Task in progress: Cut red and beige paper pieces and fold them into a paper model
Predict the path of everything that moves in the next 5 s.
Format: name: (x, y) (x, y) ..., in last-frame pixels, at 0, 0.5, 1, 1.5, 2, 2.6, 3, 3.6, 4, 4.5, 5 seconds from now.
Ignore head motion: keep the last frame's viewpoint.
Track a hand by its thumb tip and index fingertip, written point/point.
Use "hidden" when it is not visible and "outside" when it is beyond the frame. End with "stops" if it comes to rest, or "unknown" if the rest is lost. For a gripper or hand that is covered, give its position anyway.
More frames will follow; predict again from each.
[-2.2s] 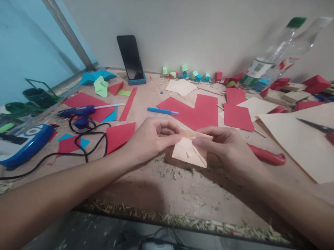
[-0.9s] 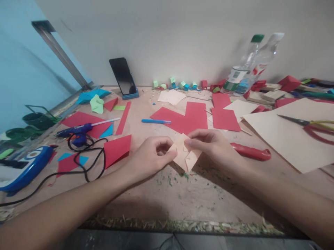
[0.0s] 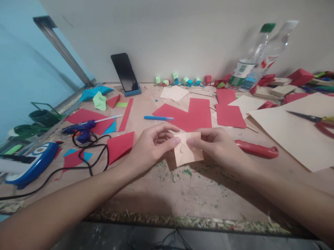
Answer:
folded beige paper: (187, 148) (191, 138) (189, 133) (183, 153) (184, 149) (183, 150) (183, 151) (183, 152) (182, 152) (179, 151) (176, 148)
left hand: (180, 140)/(180, 134) (182, 147)/(186, 148) (188, 151)/(183, 150) (182, 144)/(181, 147) (182, 144)/(182, 145) (182, 144)/(183, 148) (182, 145)/(184, 149) (182, 144)/(183, 151) (181, 142)/(182, 147) (179, 139)/(180, 143) (175, 134)/(175, 139)
right hand: (186, 143)/(189, 148) (194, 124)/(187, 132) (189, 135)/(181, 131) (183, 151)/(173, 150) (183, 148)/(179, 152) (183, 145)/(181, 147) (184, 145)/(183, 149) (182, 147)/(184, 148) (182, 148)/(183, 148) (180, 149)/(182, 159) (180, 149)/(185, 165)

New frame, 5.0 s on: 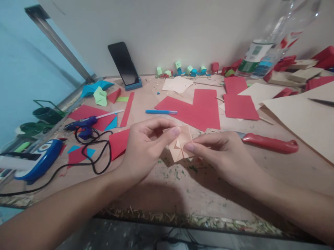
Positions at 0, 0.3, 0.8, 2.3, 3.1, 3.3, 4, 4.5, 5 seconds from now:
folded beige paper: (180, 144) (181, 141) (183, 134) (190, 142) (185, 139) (187, 141) (190, 146) (201, 135) (191, 127)
left hand: (179, 129)/(178, 134) (178, 127)/(177, 130) (176, 124)/(172, 128) (180, 140)/(186, 138) (178, 124)/(180, 119) (178, 127)/(181, 122) (182, 133)/(183, 120) (187, 149)/(189, 139) (183, 133)/(176, 133)
right hand: (184, 145)/(190, 163) (185, 145)/(188, 160) (194, 138)/(198, 145) (186, 145)/(181, 138) (183, 149)/(188, 151) (184, 149)/(195, 153) (182, 150)/(178, 149) (190, 134)/(186, 134) (190, 140)/(181, 132)

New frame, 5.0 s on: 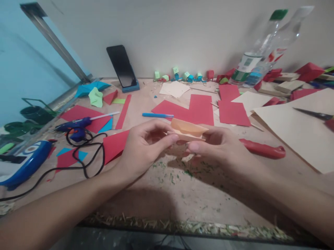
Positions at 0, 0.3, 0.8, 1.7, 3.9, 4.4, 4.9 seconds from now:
folded beige paper: (187, 131) (187, 135) (187, 139) (192, 147) hidden hidden (191, 147)
left hand: (179, 137)/(173, 136) (182, 137)/(174, 129) (182, 141)/(176, 153) (198, 148)/(180, 160) unknown
right hand: (186, 144)/(177, 136) (183, 146)/(182, 143) (181, 145)/(182, 150) (186, 145)/(187, 160) unknown

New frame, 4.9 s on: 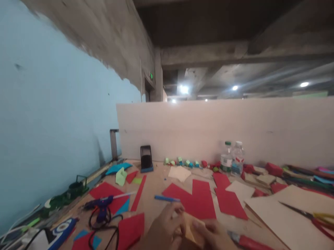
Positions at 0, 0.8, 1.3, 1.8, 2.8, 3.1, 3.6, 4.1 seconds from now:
folded beige paper: (192, 229) (186, 212) (186, 224) (190, 218) (188, 217) (186, 211) (186, 205) (186, 204)
left hand: (177, 233)/(184, 230) (177, 210)/(178, 211) (180, 219)/(180, 215) (175, 223)/(187, 222) (184, 220)/(184, 224) (181, 213)/(178, 219) (180, 217)/(179, 211) (178, 211)/(180, 209)
right hand: (186, 212)/(190, 235) (188, 216)/(186, 221) (182, 232)/(186, 233) (187, 217)/(190, 226) (185, 220)/(190, 239) (189, 210)/(189, 228) (191, 220)/(190, 214) (190, 215)/(188, 211)

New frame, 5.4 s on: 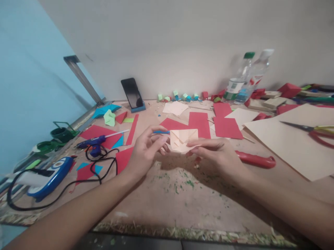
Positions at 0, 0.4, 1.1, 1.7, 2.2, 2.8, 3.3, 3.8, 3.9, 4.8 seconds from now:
folded beige paper: (184, 141) (184, 141) (184, 142) (181, 144) (183, 147) (185, 147) (187, 149) stops
left hand: (170, 138)/(168, 133) (178, 150)/(177, 148) (180, 148)/(172, 147) (180, 148)/(175, 137) (181, 149)/(178, 137) (176, 143)/(176, 149) (180, 148)/(179, 155) (181, 151)/(177, 161) (181, 151)/(175, 162) (182, 152)/(175, 164)
right hand: (189, 148)/(187, 149) (189, 148)/(187, 147) (187, 149)/(187, 154) (189, 150)/(199, 146) (184, 148)/(183, 154) (183, 154)/(179, 151) (183, 156)/(181, 158) (182, 158)/(185, 165) (180, 158)/(183, 165) (180, 153)/(184, 164)

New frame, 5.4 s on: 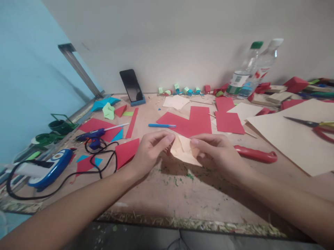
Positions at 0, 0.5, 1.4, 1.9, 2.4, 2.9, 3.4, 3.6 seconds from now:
folded beige paper: (185, 149) (185, 147) (188, 150) (187, 152) (186, 151) (191, 142) stops
left hand: (176, 137)/(177, 146) (179, 141)/(179, 144) (180, 144)/(182, 145) (177, 142)/(178, 150) (175, 140)/(178, 146) (174, 134)/(174, 127) (186, 153)/(186, 152) (186, 148)/(184, 152)
right hand: (188, 141)/(190, 148) (186, 145)/(200, 156) (184, 147)/(180, 147) (183, 150)/(185, 160) (183, 148)/(187, 160) (187, 141)/(193, 150) (184, 144)/(189, 153) (185, 144)/(189, 155)

